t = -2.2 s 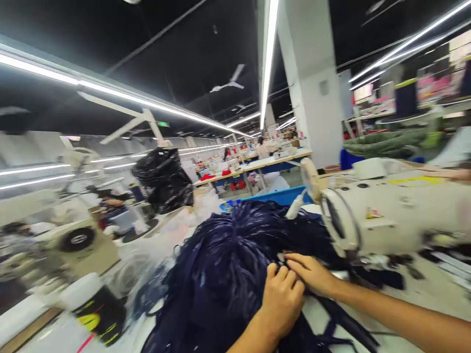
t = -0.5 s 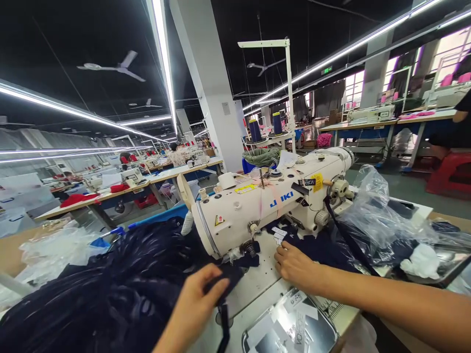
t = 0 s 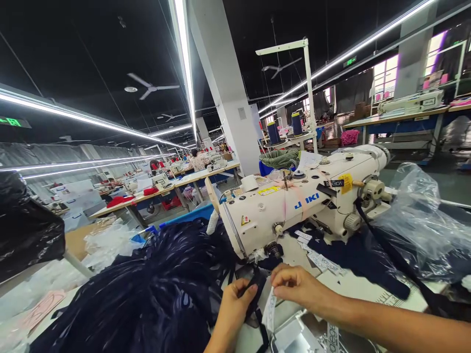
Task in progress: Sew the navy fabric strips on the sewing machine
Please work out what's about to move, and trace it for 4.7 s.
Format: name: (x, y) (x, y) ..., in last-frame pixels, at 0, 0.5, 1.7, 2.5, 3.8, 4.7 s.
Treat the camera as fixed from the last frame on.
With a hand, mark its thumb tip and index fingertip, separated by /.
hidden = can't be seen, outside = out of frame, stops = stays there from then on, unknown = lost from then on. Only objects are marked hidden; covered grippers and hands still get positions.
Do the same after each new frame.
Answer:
navy fabric piece with straps: (254, 291) (251, 297) (256, 271) (229, 297) (229, 302) (228, 301)
white printed care label: (269, 310) (255, 289) hidden hidden hidden hidden
small navy fabric tab: hidden hidden hidden (272, 274) (263, 289) (262, 278)
left hand: (257, 284)/(254, 296) (257, 287)/(257, 295) (260, 277)/(265, 283) (258, 297)/(257, 311) (256, 298)/(259, 309) (261, 297)/(267, 303)
right hand: (273, 291)/(274, 293) (257, 281)/(261, 286) unknown

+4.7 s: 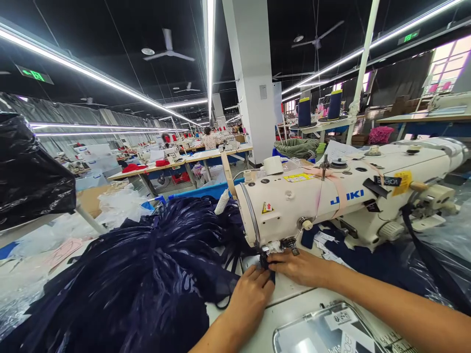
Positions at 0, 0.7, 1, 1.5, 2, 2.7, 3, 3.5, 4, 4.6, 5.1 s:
navy fabric piece with straps: (230, 283) (233, 280) (233, 279) (231, 275) (247, 261) (233, 268) (232, 268) (227, 271) (232, 268) (233, 256) (238, 249)
left hand: (264, 287)/(270, 293) (266, 280)/(273, 282) (267, 275)/(273, 278) (263, 272)/(269, 275) (241, 269)/(256, 268) (257, 280)/(269, 269) (256, 279)/(267, 270) (254, 280)/(270, 272) (253, 280)/(266, 271) (248, 271)/(264, 263) (249, 267)/(252, 256)
right hand: (282, 267)/(269, 271) (282, 264)/(266, 266) (283, 260)/(267, 262) (280, 263)/(268, 261) (279, 280)/(267, 268) (280, 270)/(268, 270) (281, 270)/(270, 273) (283, 272)/(271, 273) (280, 274)/(269, 271) (278, 276)/(266, 263) (279, 275)/(276, 262)

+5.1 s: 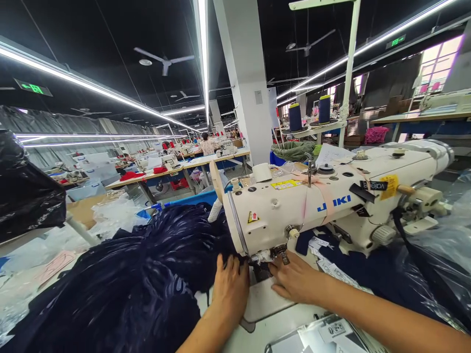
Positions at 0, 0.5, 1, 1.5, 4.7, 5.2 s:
right hand: (273, 285)/(271, 271) (288, 283)/(280, 285) (291, 287)/(279, 291) (290, 291)/(275, 292) (296, 266)/(294, 270) unknown

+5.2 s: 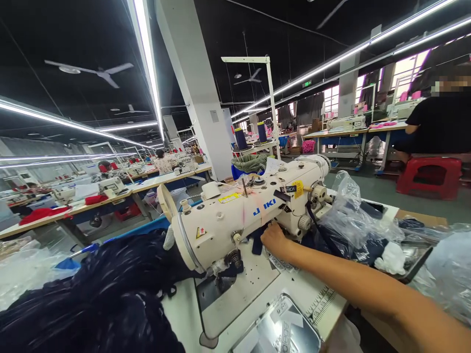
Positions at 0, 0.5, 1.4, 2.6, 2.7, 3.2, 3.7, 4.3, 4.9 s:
navy fabric piece with straps: hidden hidden (224, 329) (205, 318) (205, 318) (207, 317) (206, 313) (204, 309) (199, 319)
white printed care label: hidden (268, 248) (256, 289) (213, 312) (213, 312) (213, 309) hidden hidden hidden
small navy fabric tab: hidden hidden hidden hidden hidden hidden (253, 253) (253, 252) (224, 308)

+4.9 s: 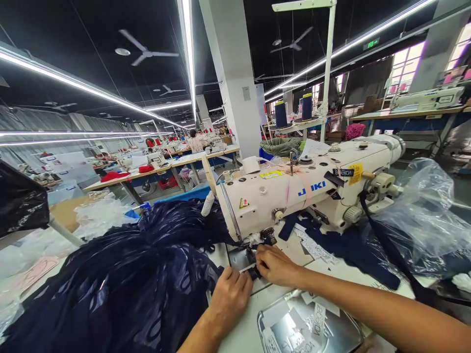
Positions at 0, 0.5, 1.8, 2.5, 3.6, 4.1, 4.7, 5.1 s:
navy fabric piece with straps: (232, 275) (228, 275) (225, 272) (227, 269) (231, 252) (234, 251) (231, 247) (227, 246)
small navy fabric tab: (253, 272) (257, 272) (255, 257) stops
left hand: (247, 279)/(249, 279) (250, 279)/(252, 284) (250, 275)/(262, 275) (252, 268)/(261, 267) (240, 274)/(254, 262) (239, 277)/(254, 262) (237, 265)/(247, 255) (237, 261)/(241, 251)
right hand: (261, 265)/(261, 272) (261, 267)/(261, 274) (269, 259)/(254, 259) (267, 255)/(252, 255) (263, 266)/(254, 263) (261, 269)/(253, 259) (260, 264)/(253, 253) (263, 269)/(260, 255)

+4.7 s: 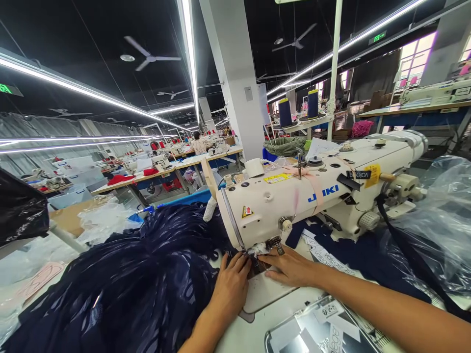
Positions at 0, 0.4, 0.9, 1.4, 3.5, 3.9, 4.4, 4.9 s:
right hand: (266, 275)/(257, 262) (269, 281)/(266, 264) (280, 270)/(274, 274) (280, 274)/(274, 277) (317, 289)/(325, 296) (310, 275)/(317, 284) (316, 244)/(318, 250) (317, 247)/(314, 252)

